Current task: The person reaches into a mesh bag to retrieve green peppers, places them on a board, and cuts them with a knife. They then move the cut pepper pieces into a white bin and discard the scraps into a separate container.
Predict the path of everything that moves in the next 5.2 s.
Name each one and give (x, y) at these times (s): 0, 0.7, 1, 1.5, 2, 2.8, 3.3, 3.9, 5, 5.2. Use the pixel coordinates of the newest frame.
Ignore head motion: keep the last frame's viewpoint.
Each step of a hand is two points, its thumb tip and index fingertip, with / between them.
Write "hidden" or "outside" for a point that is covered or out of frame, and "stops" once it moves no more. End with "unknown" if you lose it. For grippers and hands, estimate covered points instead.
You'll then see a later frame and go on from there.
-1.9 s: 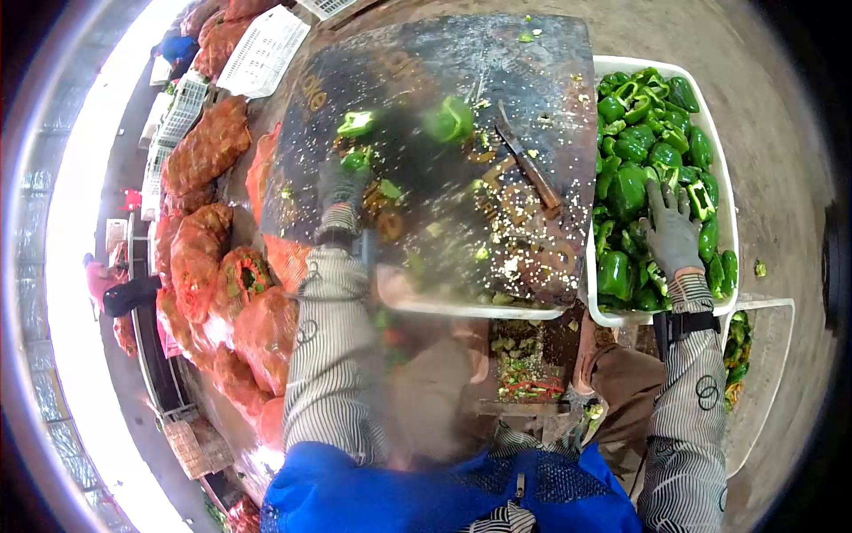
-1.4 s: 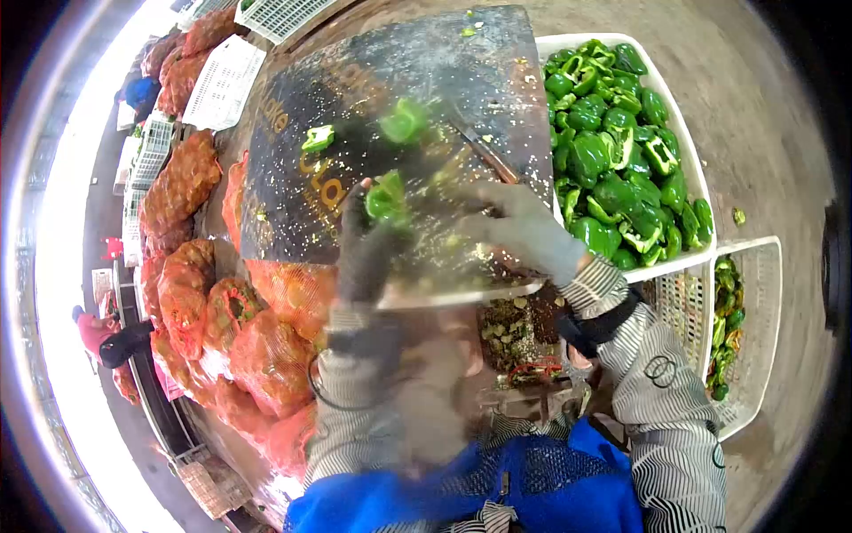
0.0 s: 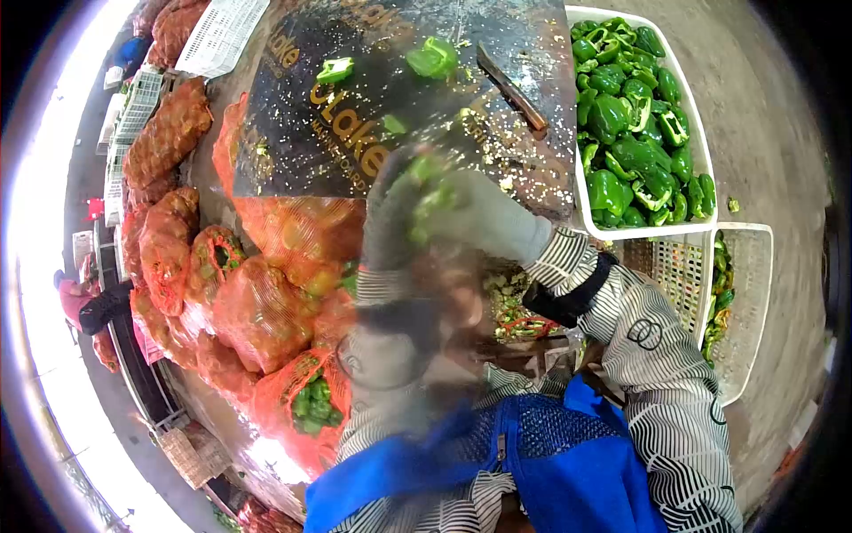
green pepper half: (430, 197) (503, 114) (616, 63) (594, 72) stops
large green pepper half: (431, 59) (431, 59) (442, 55) (436, 108) (445, 154) (414, 221) (403, 211) (511, 161) (508, 182) (505, 191)
left hand: (418, 170)/(421, 141) (519, 124)/(512, 106) (499, 54)/(474, 26) (475, 99)/(441, 72) (471, 137)/(448, 106) (406, 213)/(391, 200) (439, 212)/(392, 186) (543, 166)/(508, 128) (541, 227)/(529, 180) (542, 223)/(523, 179)
right hand: (421, 224)/(415, 202) (523, 148)/(516, 100) (616, 67)/(629, 48) (579, 82)/(575, 63) (492, 152)/(485, 124) (632, 131)/(632, 105) (550, 157)/(540, 130) (540, 90)/(526, 100) (493, 109)/(486, 125) (491, 114)/(484, 133)

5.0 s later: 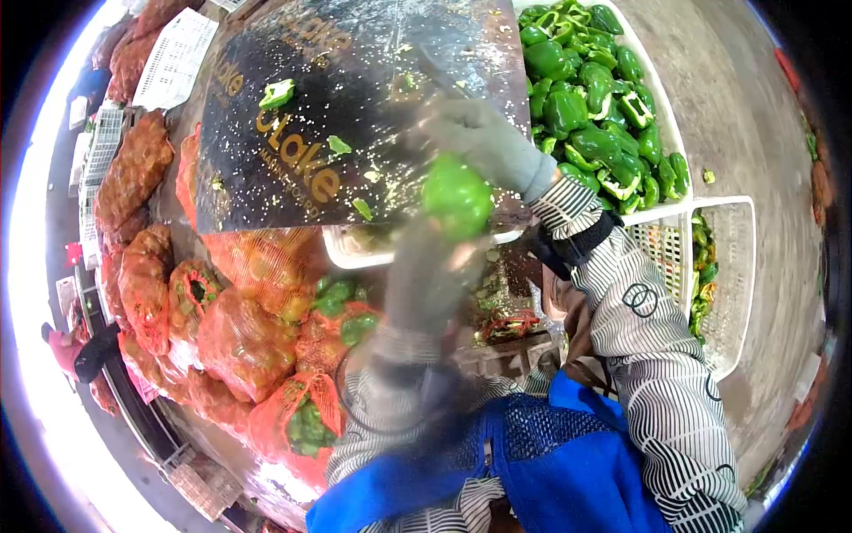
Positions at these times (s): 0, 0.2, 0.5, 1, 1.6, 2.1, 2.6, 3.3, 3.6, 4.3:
large green pepper half: (457, 196) (454, 206) (448, 213) (440, 182) (450, 167) (458, 187) (572, 85) (554, 65) hidden hidden
small green pepper piece: (277, 95) (277, 95) (277, 95) (277, 95) (277, 95) (277, 95) (277, 95) (289, 89) (331, 136) hidden
left hand: (488, 251)/(469, 201) (489, 245)/(464, 201) (417, 213)/(455, 204) (419, 197)/(439, 177) (469, 187)/(449, 172) (481, 216)/(488, 194) (446, 241)/(435, 211) (300, 85)/(280, 88) (338, 120)/(326, 119) (476, 315)/(475, 293)
right hand: (424, 126)/(420, 143) (421, 132)/(418, 153) (408, 147)/(410, 161) (423, 140)/(406, 121) (448, 107)/(442, 102) (430, 148)/(413, 132) (586, 22)/(590, 14) (591, 61)/(597, 40) (541, 73)/(537, 63) (497, 236)/(496, 223)

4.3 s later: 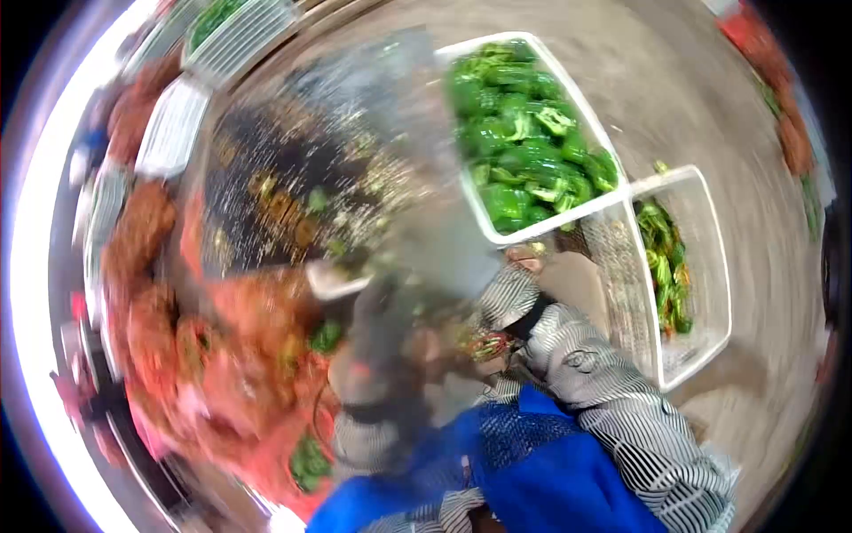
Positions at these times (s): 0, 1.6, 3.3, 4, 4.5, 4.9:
elongated green pepper: hidden (286, 401) (326, 153) stops
left hand: (410, 289)/(407, 273) (299, 393)/(286, 386) (254, 398)/(259, 387) (337, 397)/(316, 380) (314, 210)/(276, 203) (313, 354)/(305, 354)
right hand: (415, 228)/(417, 222) (318, 326)/(305, 302) (306, 232)/(297, 215) (310, 221)/(302, 204) (294, 204)/(288, 181) (290, 229)/(273, 214)

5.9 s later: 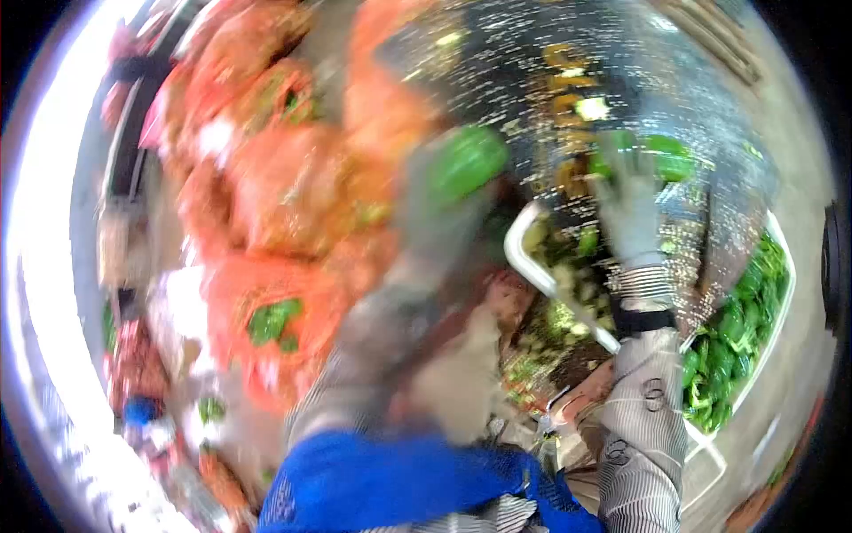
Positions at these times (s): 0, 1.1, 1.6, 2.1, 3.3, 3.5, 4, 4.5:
small dark green pepper: (466, 163) hidden hidden hidden hidden hidden (577, 148) (577, 148)
left hand: (479, 181)/(464, 155) (266, 491)/(249, 479) (298, 524)/(279, 507) outside/(298, 527) (302, 482)/(287, 470) (293, 437)/(275, 425) (303, 385)/(300, 384) (263, 326)/(259, 322)
right hand: (595, 173)/(609, 129) (494, 313)/(495, 279) (307, 350)/(301, 321) (312, 390)/(313, 358) (361, 360)/(365, 342) (396, 332)/(400, 316) (402, 342)/(408, 318) (449, 339)/(450, 316)

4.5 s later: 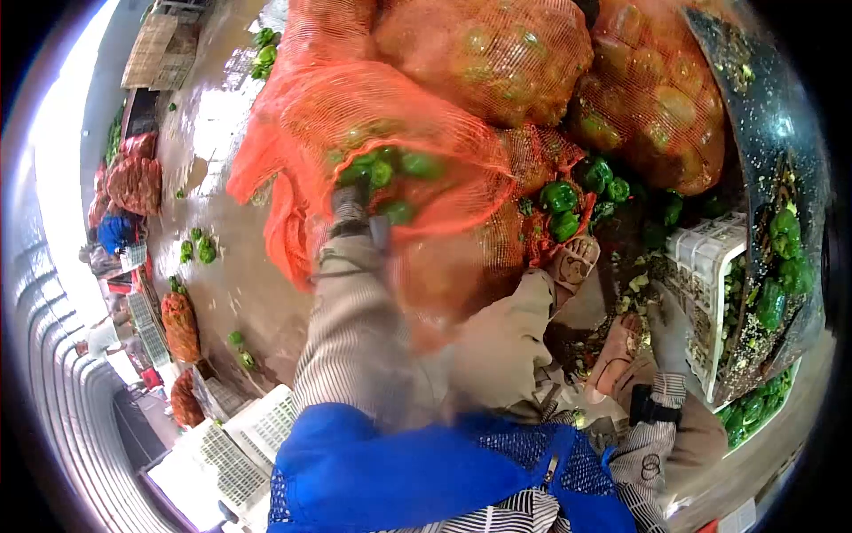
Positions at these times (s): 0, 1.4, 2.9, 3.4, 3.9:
yellowish green pepper: hidden hidden (767, 446) (787, 400) (796, 384)
right hand: (652, 304)/(657, 281) outside (757, 453)/(770, 433) (781, 413)/(790, 394) (788, 399)/(791, 376)

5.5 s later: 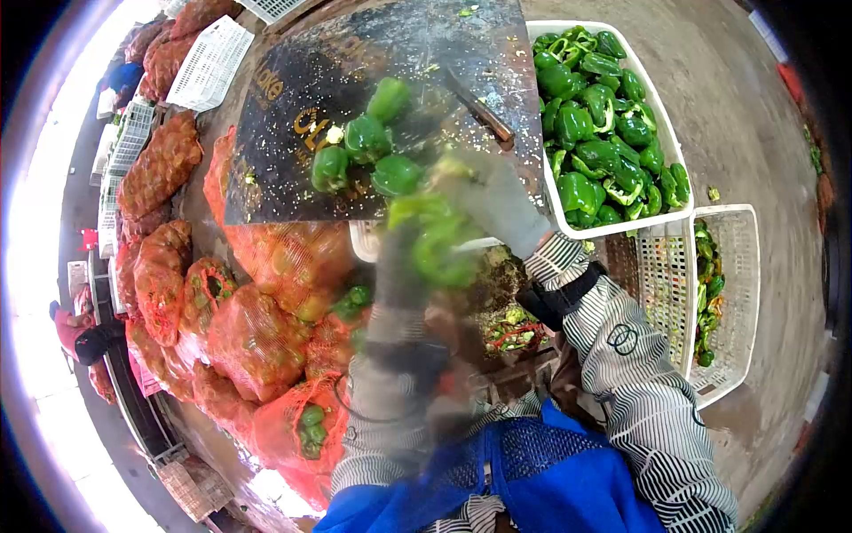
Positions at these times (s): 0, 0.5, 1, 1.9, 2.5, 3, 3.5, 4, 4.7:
wooden-handled knife: (479, 109) (479, 109) (479, 109) (479, 109) hidden hidden hidden (488, 158) hidden
plump green pepper: (397, 176) (397, 176) (397, 176) (436, 169) (430, 173) (436, 175) (443, 177) (450, 135) (450, 135)
yellowish green pepper: (434, 237) (332, 227) (660, 122) hidden hidden hidden hidden hidden hidden
left hand: (418, 216)/(426, 199) (304, 232)/(326, 203) (506, 197)/(503, 151) (459, 188)/(429, 137) (431, 181)/(404, 160) (430, 181)/(413, 165) (440, 178)/(416, 160) (390, 109)/(377, 100) (366, 134)/(356, 129)
right hand: (442, 177)/(441, 167) (416, 249)/(396, 189) (668, 136)/(658, 119) (514, 102)/(510, 82) (470, 200)/(473, 170) (490, 212)/(492, 202) (498, 254)/(497, 236) (492, 199)/(503, 182) (406, 169)/(415, 159)

